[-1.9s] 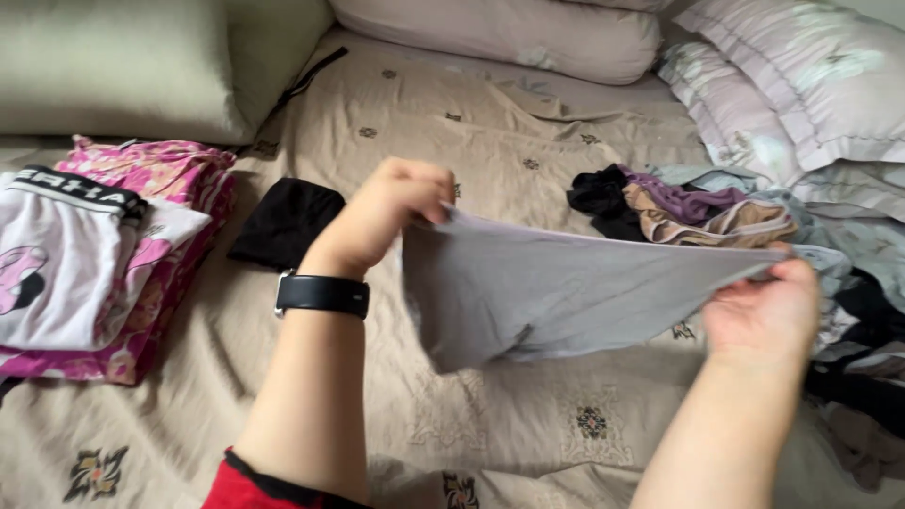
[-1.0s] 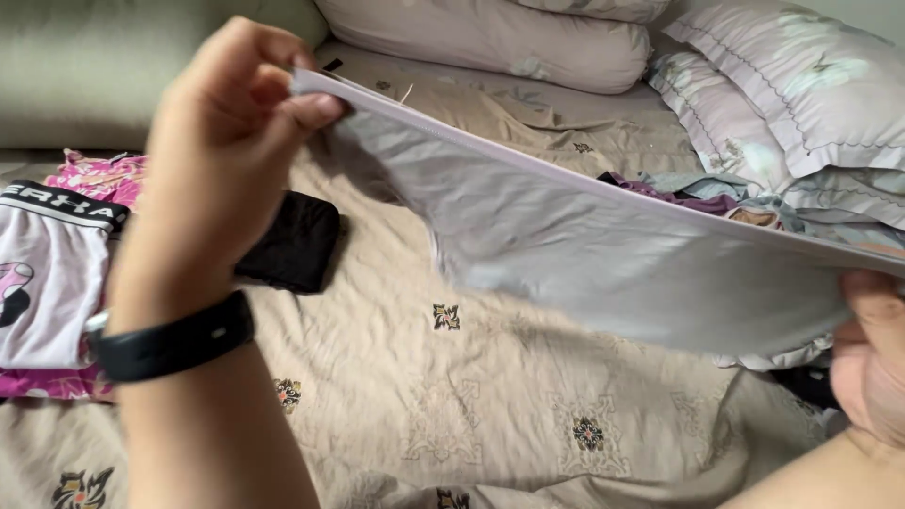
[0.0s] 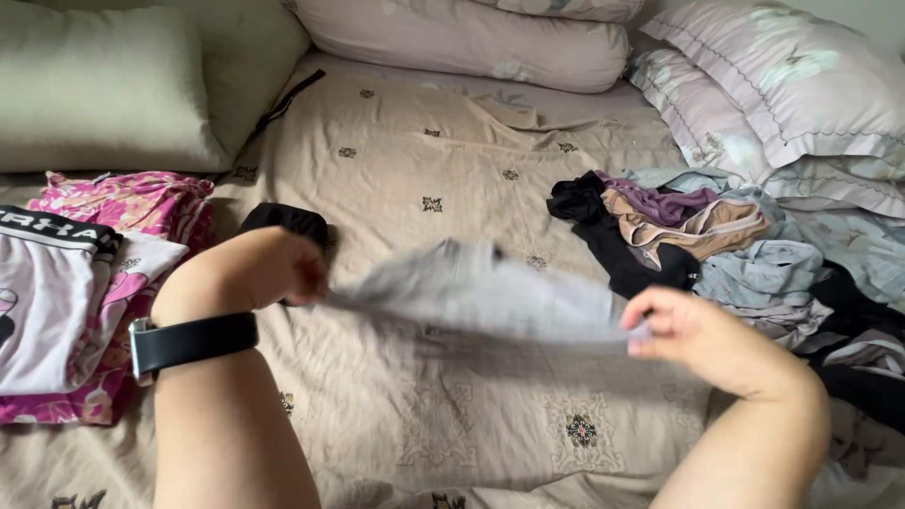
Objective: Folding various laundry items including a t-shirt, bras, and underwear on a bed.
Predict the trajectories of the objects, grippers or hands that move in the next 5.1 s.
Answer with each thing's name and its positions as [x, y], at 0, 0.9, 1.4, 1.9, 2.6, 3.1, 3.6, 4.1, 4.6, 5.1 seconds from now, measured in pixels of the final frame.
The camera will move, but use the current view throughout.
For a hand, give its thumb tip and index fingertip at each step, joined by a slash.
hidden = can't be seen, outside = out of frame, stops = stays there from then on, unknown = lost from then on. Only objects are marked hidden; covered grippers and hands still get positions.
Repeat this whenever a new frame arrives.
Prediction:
gray underwear: [481, 297] [472, 302] [473, 295] [517, 262] [510, 201] [462, 312] [466, 315] [469, 295] [464, 321] [466, 329]
left hand: [306, 288]/[314, 286] [423, 272]/[404, 285] [487, 330]/[476, 368] [473, 218]/[475, 214] [480, 165]/[482, 128] [405, 344]/[414, 343] [418, 379]/[436, 318] [434, 319]/[436, 306] [431, 282]/[427, 292] [446, 312]/[413, 299]
right hand: [631, 334]/[629, 318] [529, 289]/[540, 259] [494, 300]/[505, 277] [565, 212]/[552, 210] [571, 185]/[585, 157] [497, 351]/[483, 332] [499, 394]/[486, 335] [489, 358]/[484, 321] [500, 315]/[493, 295] [492, 316]/[510, 306]

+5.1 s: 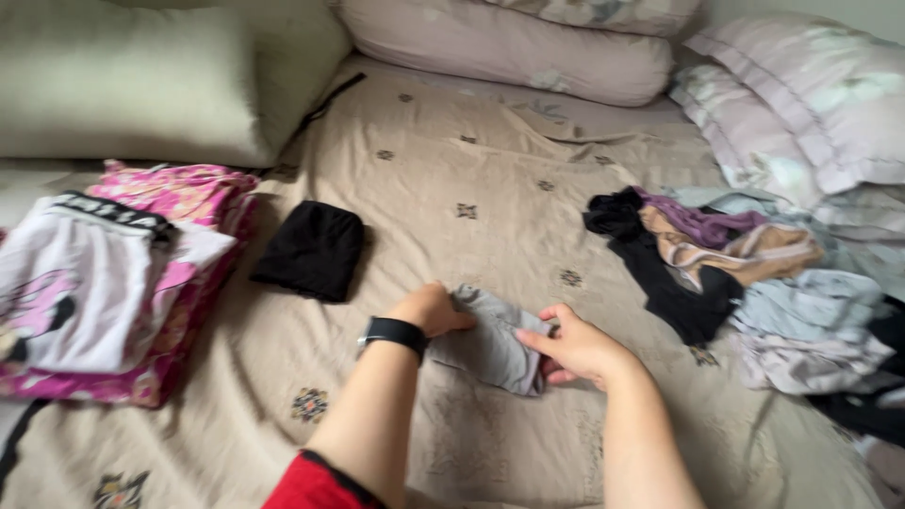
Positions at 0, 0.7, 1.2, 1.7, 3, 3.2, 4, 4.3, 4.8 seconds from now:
gray underwear: [492, 342] [493, 311] [308, 163] [324, 231] [296, 239] stops
pale pink underwear: [806, 363] [806, 363] [806, 363] [806, 363] [806, 363] [818, 352] [622, 288] [637, 294] [609, 314]
left hand: [472, 323]/[438, 307] [475, 289]/[482, 288] [298, 179]/[306, 165] [323, 250]/[322, 244] [421, 287]/[413, 262] [432, 294]/[425, 273] [536, 291]/[543, 273] [507, 264]/[520, 253] [422, 200]/[421, 182]
right hand: [521, 330]/[538, 321] [542, 311]/[556, 306] [546, 320]/[559, 307] [541, 324]/[551, 310] [725, 359]/[774, 377] [732, 362]/[735, 366] [713, 226]/[714, 193] [830, 241]/[833, 220] [824, 285]/[820, 275]

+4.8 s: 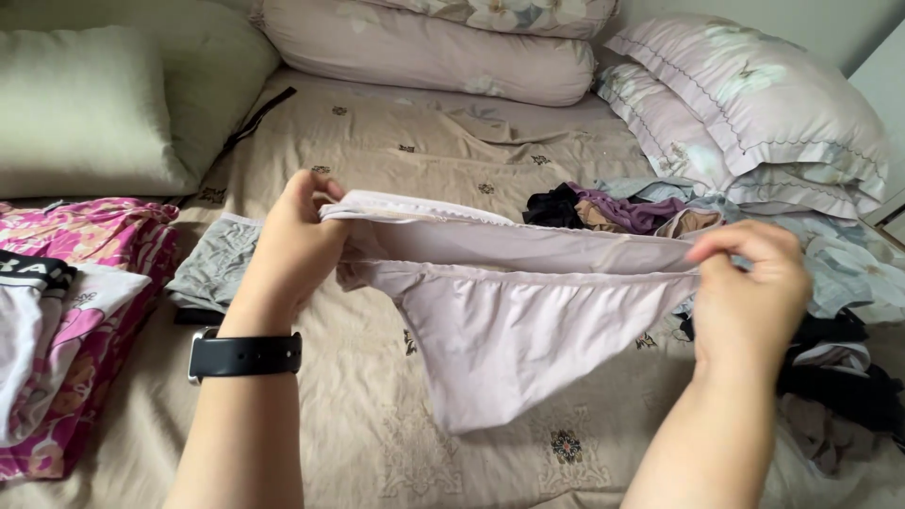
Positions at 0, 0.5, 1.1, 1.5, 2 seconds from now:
pale pink underwear: [509, 304] [509, 277] [527, 296] [521, 300] [474, 321]
left hand: [346, 213]/[343, 196] [385, 209]/[381, 136] [378, 249]/[391, 257] [369, 260]/[389, 274] [278, 210]/[294, 202]
right hand: [707, 256]/[700, 248] [650, 219]/[661, 212] [731, 235]/[733, 215] [718, 259]/[743, 264] [662, 265]/[648, 264]

